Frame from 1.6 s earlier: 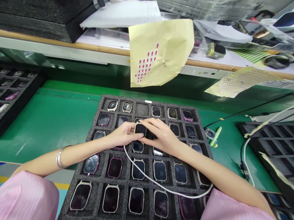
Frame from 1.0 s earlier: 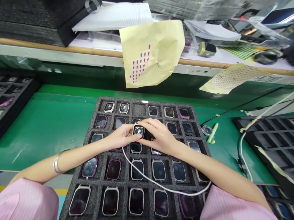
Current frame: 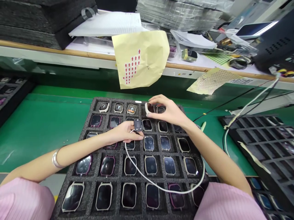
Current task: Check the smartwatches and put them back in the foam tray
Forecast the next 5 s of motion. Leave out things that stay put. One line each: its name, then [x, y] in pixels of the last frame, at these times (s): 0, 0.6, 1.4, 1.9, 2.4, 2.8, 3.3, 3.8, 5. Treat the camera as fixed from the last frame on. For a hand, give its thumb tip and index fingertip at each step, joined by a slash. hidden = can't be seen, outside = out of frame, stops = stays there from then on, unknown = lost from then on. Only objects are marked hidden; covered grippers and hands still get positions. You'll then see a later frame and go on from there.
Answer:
black charging puck with white cable: [138, 125] [136, 130] [136, 131] [137, 131] [141, 128] [148, 126] [145, 129] stops
silver smartwatch: [150, 109] [139, 128] [140, 129] [140, 130] [149, 110] stops
silver smartwatch: [161, 110] [161, 110] [161, 110] [161, 110] [161, 110] [164, 109] [148, 127] [149, 128] [151, 128]
left hand: [146, 138]/[143, 132] [146, 133]/[138, 135] [146, 133]/[137, 136] [146, 136]/[142, 134] [149, 140]/[145, 135] [156, 140]/[153, 134] [159, 132]/[147, 134] [159, 132]/[147, 134] [158, 135]/[151, 135]
right hand: [145, 117]/[146, 108] [138, 136]/[137, 125] [137, 138]/[137, 125] [140, 137]/[138, 125] [156, 113]/[154, 106] [160, 115]/[161, 108] [148, 133]/[145, 123] [147, 135]/[147, 124] [150, 134]/[150, 123]

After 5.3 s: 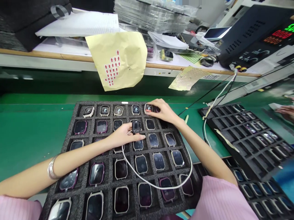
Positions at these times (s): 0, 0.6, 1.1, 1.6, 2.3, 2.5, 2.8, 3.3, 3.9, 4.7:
black charging puck with white cable: [136, 126] [136, 127] [133, 129] [134, 132] [135, 135] [136, 135] [137, 133] [139, 130] [138, 131] [134, 132]
purple smartwatch: [160, 109] [161, 108] [136, 126] [136, 130] [138, 133] [139, 132] [140, 131] [159, 109] stops
black smartwatch: [164, 123] [164, 123] [164, 123] [164, 123] [164, 123] [164, 123] [164, 123] [164, 123] [163, 124] [138, 130]
left hand: [145, 137]/[142, 132] [142, 138]/[141, 134] [144, 129]/[137, 132] [143, 133]/[138, 134] [141, 136]/[142, 136] [143, 136]/[142, 135] [145, 137]/[143, 136] [145, 139]/[141, 137] [144, 145]/[143, 138] [144, 136]/[142, 135]
right hand: [147, 112]/[147, 104] [158, 112]/[159, 106] [135, 133]/[134, 122] [135, 138]/[133, 124] [137, 142]/[137, 129] [138, 140]/[138, 129] [141, 138]/[142, 125] [166, 119]/[162, 112] [156, 130]/[158, 120] [140, 136]/[137, 125]

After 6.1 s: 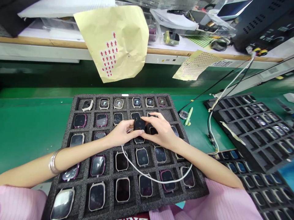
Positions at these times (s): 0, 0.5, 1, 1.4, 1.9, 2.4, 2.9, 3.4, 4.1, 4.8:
black smartwatch: [140, 125] [139, 126] [140, 126] [160, 116] [164, 117] hidden hidden hidden hidden [165, 115]
silver smartwatch: [152, 118] [152, 118] [152, 118] [152, 118] [152, 118] [152, 118] [153, 113] [138, 122] [138, 121] [135, 123]
left hand: [144, 132]/[146, 127] [143, 131]/[143, 130] [144, 131]/[141, 132] [149, 135]/[146, 129] [147, 136]/[145, 129] [143, 139]/[144, 131] [144, 136]/[143, 127] [144, 128]/[138, 129] [144, 126]/[142, 125] [142, 125]/[141, 126]
right hand: [140, 131]/[140, 120] [137, 133]/[140, 120] [137, 135]/[140, 120] [157, 123]/[159, 112] [158, 123]/[154, 114] [154, 123]/[149, 114] [152, 119]/[151, 112] [141, 127]/[135, 117] [140, 126]/[136, 116] [137, 128]/[133, 116]

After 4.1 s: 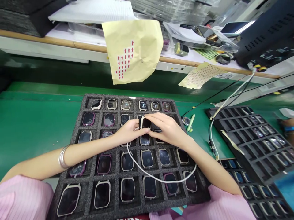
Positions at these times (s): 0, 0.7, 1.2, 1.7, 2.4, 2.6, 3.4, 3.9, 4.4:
black charging puck with white cable: [142, 126] [140, 128] [141, 127] [140, 128] [141, 129] [141, 129] [130, 126] [125, 125] [121, 129]
silver smartwatch: [145, 123] [143, 125] [144, 123] [144, 125] [144, 127] [145, 127] [158, 119] [156, 118] [156, 118]
silver smartwatch: [142, 119] [142, 119] [142, 119] [142, 119] [142, 119] [142, 119] [142, 119] [144, 114] [125, 126]
left hand: [151, 129]/[149, 127] [150, 128]/[148, 129] [151, 127]/[149, 128] [152, 128]/[148, 128] [150, 129]/[147, 128] [150, 130]/[148, 128] [138, 133]/[136, 129] [133, 138]/[133, 128] [132, 130]/[130, 128]
right hand: [146, 129]/[143, 119] [143, 130]/[141, 119] [144, 129]/[143, 118] [142, 132]/[142, 120] [142, 134]/[143, 121] [143, 134]/[143, 121] [154, 122]/[151, 114] [142, 123]/[142, 113] [127, 132]/[125, 123]

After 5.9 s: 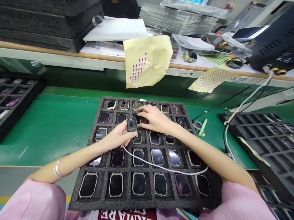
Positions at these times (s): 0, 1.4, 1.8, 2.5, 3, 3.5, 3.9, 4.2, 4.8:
black charging puck with white cable: [132, 125] [120, 131] [121, 134] [121, 135] [123, 135] [114, 138] [114, 137] [109, 140] [109, 140]
silver smartwatch: [144, 120] [153, 119] stops
silver smartwatch: [136, 118] [123, 124] [125, 131] [125, 133] [127, 132] [137, 117] [137, 120] stops
purple smartwatch: [121, 119] [121, 119] [121, 119] [121, 119] [121, 119] [121, 119] [124, 116] [114, 136] [111, 136]
left hand: [140, 133]/[136, 129] [125, 128]/[125, 131] [129, 131]/[129, 131] [129, 134]/[130, 131] [129, 135]/[129, 131] [121, 146]/[120, 142] [119, 146]/[121, 138] [120, 144]/[118, 139] [116, 139]/[118, 138]

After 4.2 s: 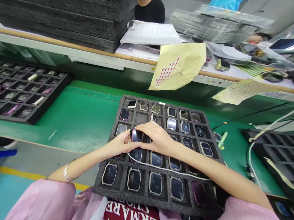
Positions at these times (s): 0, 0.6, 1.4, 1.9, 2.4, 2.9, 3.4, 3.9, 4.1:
black charging puck with white cable: [132, 137] [133, 138] [133, 139] [132, 140] [134, 135] [123, 144] [122, 145] [121, 145] [128, 141]
purple smartwatch: [136, 135] [135, 135] [135, 136] [135, 138] [145, 121] stops
purple smartwatch: [124, 114] [124, 114] [124, 114] [124, 114] [124, 114] [125, 125] [125, 137] [120, 139] [130, 138]
left hand: [143, 144]/[139, 138] [142, 138]/[140, 137] [142, 139]/[140, 138] [140, 142]/[138, 139] [142, 142]/[140, 136] [129, 153]/[127, 143] unknown
right hand: [137, 143]/[134, 132] [141, 136]/[138, 127] [143, 137]/[143, 122] [134, 145]/[133, 132] [141, 129]/[142, 118] [128, 121]/[128, 116] [129, 135]/[124, 134] [127, 142]/[122, 133] [129, 146]/[125, 135]

